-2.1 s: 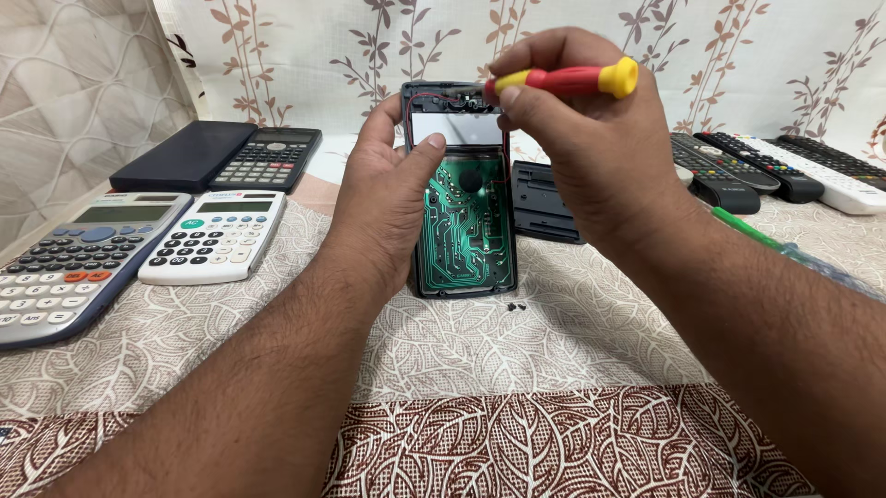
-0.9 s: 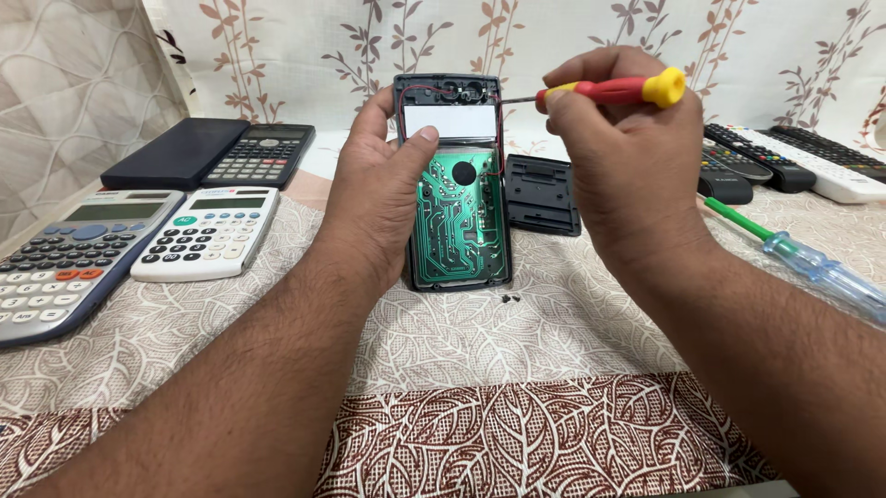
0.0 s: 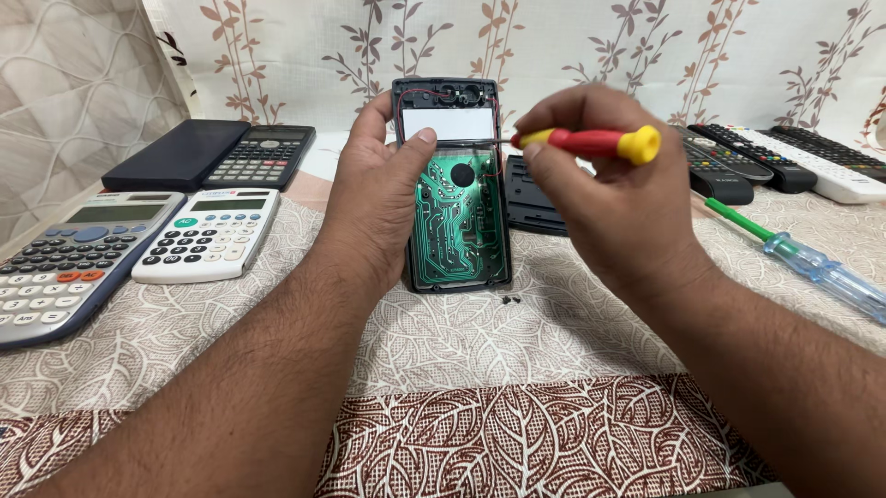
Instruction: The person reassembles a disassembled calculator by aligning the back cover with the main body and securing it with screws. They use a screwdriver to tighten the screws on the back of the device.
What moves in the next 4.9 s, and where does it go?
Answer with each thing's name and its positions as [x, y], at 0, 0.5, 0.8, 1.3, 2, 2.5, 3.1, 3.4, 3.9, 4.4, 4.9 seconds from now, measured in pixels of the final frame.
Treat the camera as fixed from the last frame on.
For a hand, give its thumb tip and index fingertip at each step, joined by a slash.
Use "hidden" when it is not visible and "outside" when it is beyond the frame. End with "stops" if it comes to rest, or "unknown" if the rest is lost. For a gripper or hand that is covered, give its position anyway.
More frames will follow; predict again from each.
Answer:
calculator body with green circuit board: [454, 187] [453, 185] [450, 186] [455, 184] [463, 191] [457, 195] [471, 195] [469, 195] [472, 199] [496, 165] [486, 152]
red and yellow screwdriver: [570, 141] [575, 165] [628, 123] [588, 186] hidden hidden hidden hidden hidden hidden hidden
left hand: [432, 131]/[414, 91] [433, 130]/[415, 93] [429, 127]/[411, 89] [415, 128]/[429, 99] [409, 119]/[432, 107] [405, 96]/[421, 105] [420, 105]/[437, 110] [420, 107]/[436, 112] [416, 110]/[435, 128] [476, 155]/[484, 153] [471, 170]/[477, 147]
right hand: [533, 153]/[529, 136] [536, 175]/[531, 160] [582, 133]/[579, 128] [563, 206]/[588, 178] [506, 129]/[501, 144] [495, 135]/[496, 146] [512, 110]/[508, 136] [519, 172]/[508, 187] [513, 173]/[512, 185] [546, 115]/[540, 131] [562, 125]/[534, 139]

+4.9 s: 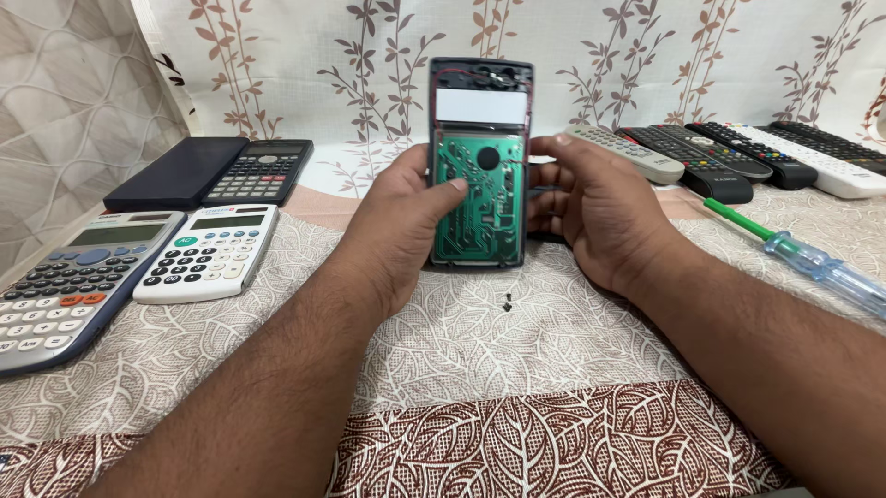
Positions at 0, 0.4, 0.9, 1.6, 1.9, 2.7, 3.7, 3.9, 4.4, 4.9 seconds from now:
calculator body with green circuit board: [478, 163] [415, 118] [313, 123] [301, 140] [310, 144] [391, 153] [464, 169] [460, 174] [462, 174] [468, 171]
silver button cell battery: hidden hidden [342, 274] [342, 274] [342, 274] hidden [524, 232] [517, 231] [512, 232] [511, 133]
left hand: [462, 182]/[469, 159] [398, 129]/[412, 111] [296, 141]/[302, 117] [289, 159]/[296, 125] [297, 163]/[308, 134] [378, 173]/[384, 141] [452, 192]/[454, 154] stops
right hand: [552, 134]/[526, 148] [539, 157]/[523, 151] [437, 186]/[428, 168] [368, 242]/[352, 227] [364, 277]/[328, 258] [443, 276]/[430, 271] [529, 235]/[525, 225] [528, 231]/[516, 225] [521, 233]/[517, 228] [516, 137]/[520, 133]

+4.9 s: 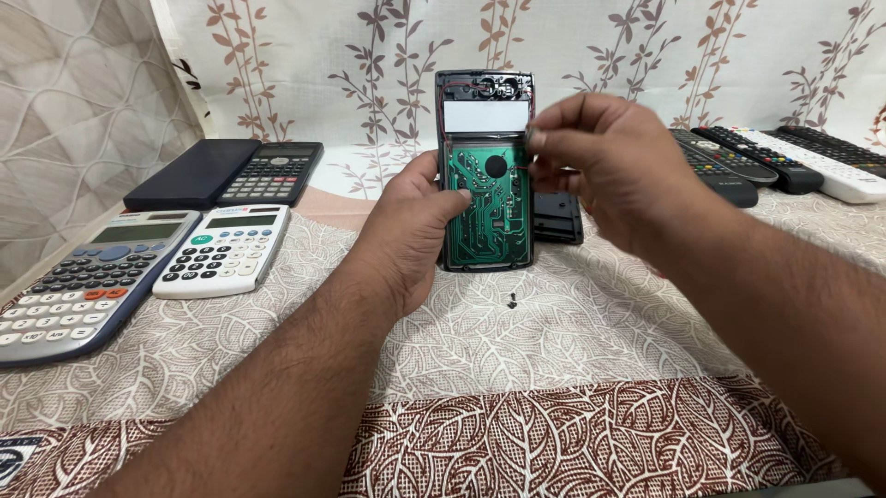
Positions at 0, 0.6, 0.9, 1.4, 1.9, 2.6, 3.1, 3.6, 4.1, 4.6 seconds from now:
calculator body with green circuit board: [486, 172] [495, 169] [497, 172] [503, 177] stops
silver button cell battery: [530, 134] [536, 79] [537, 77] [535, 81] [534, 82] [537, 84] [533, 87] [535, 85] [537, 83] hidden
left hand: [473, 193]/[476, 158] [476, 197]/[483, 162] [482, 202]/[491, 160] [482, 208]/[492, 163] stops
right hand: [535, 138]/[538, 134] [539, 80]/[552, 73] [538, 75]/[549, 70] [541, 78]/[558, 70] [540, 86]/[545, 69] [542, 81]/[554, 50] [533, 89]/[542, 69] [531, 87]/[526, 87] [532, 96]/[526, 86] [529, 78]/[517, 78]

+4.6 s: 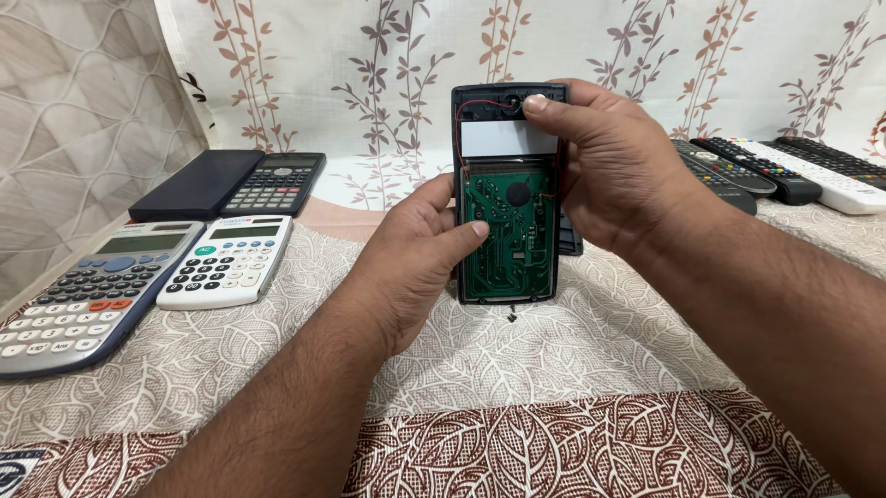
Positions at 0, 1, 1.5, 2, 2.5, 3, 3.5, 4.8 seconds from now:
calculator body with green circuit board: [508, 194] [510, 194] [464, 159] [421, 170] [431, 172] [431, 175] [431, 174] [441, 186]
silver button cell battery: hidden hidden [467, 60] [426, 80] [439, 87] [438, 89] [438, 87] [426, 105]
dark calculator back cover: [569, 239] [569, 239] [569, 239] [569, 239] [540, 220] [528, 224] [547, 225] [545, 172]
left hand: [488, 225]/[494, 178] [487, 226]/[494, 178] [451, 194]/[455, 159] [411, 194]/[414, 157] [416, 196]/[419, 167] [388, 165]/[421, 161] [385, 174]/[411, 166] [414, 187]/[428, 166]
right hand: [530, 98]/[518, 98] [536, 88]/[520, 97] [563, 89]/[544, 109] [538, 245]/[547, 209] [521, 267]/[558, 265] [533, 262]/[556, 232] [579, 223]/[584, 208] [551, 218]/[591, 188]

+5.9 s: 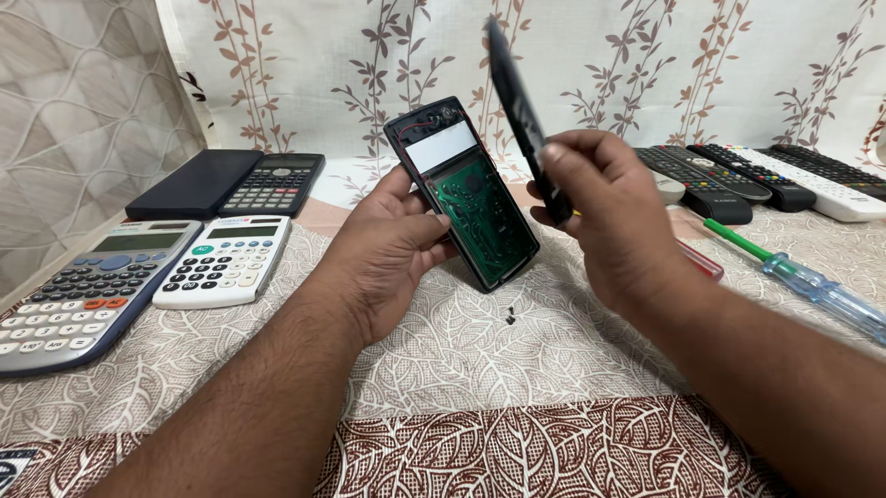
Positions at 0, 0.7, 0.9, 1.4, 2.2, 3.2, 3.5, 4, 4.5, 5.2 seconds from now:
calculator body with green circuit board: [464, 194] [455, 209] [453, 206] [463, 201] [463, 192] [507, 173] [502, 174] [503, 180] [496, 178] [487, 193]
dark calculator back cover: [525, 122] [477, 177] [481, 176] [471, 191] [470, 188] [502, 189] [499, 192] [501, 195] [498, 195] [487, 205]
left hand: [454, 214]/[453, 160] [454, 210]/[453, 167] [453, 211]/[451, 167] [439, 201]/[453, 166] [437, 187]/[449, 168] [468, 194]/[481, 164] [478, 179]/[482, 150] [477, 187]/[489, 164] [477, 187]/[483, 166] [470, 211]/[464, 178]
right hand: [550, 157]/[550, 153] [483, 230]/[506, 184] [483, 235]/[513, 179] [475, 253]/[500, 191] [476, 235]/[513, 160] [556, 173]/[541, 141] [542, 188]/[529, 165] [548, 185]/[536, 168] [542, 183]/[522, 158] [528, 207]/[521, 187]

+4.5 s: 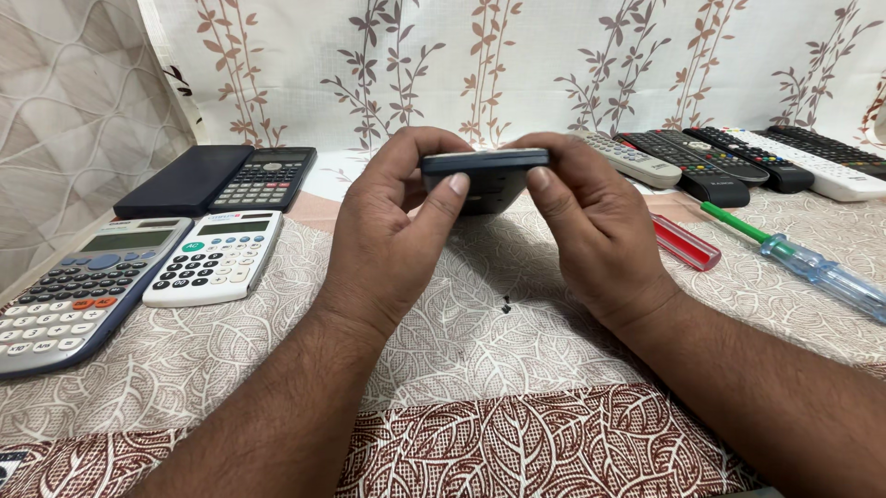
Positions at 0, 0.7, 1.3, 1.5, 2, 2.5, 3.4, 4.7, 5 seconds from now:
calculator body with green circuit board: [483, 169] [475, 185] [475, 192] [465, 202] [472, 214] [494, 185] [453, 174] [470, 157] [439, 178]
dark calculator back cover: [486, 187] [475, 197] [475, 206] [463, 215] [475, 222] [496, 195] [454, 169] [470, 156] [439, 177]
left hand: [464, 179]/[469, 157] [458, 204]/[451, 170] [431, 193]/[427, 177] [424, 211]/[437, 178] [460, 224]/[453, 213] [465, 209]/[465, 203] [440, 181]/[411, 154] [448, 185]/[463, 179] [432, 185]/[437, 165]
right hand: [530, 173]/[510, 148] [517, 198]/[510, 178] [529, 197]/[517, 173] [520, 209]/[509, 189] [504, 228]/[499, 206] [585, 136]/[537, 153] [496, 252]/[468, 204] [516, 213]/[493, 205] [507, 220]/[492, 220]

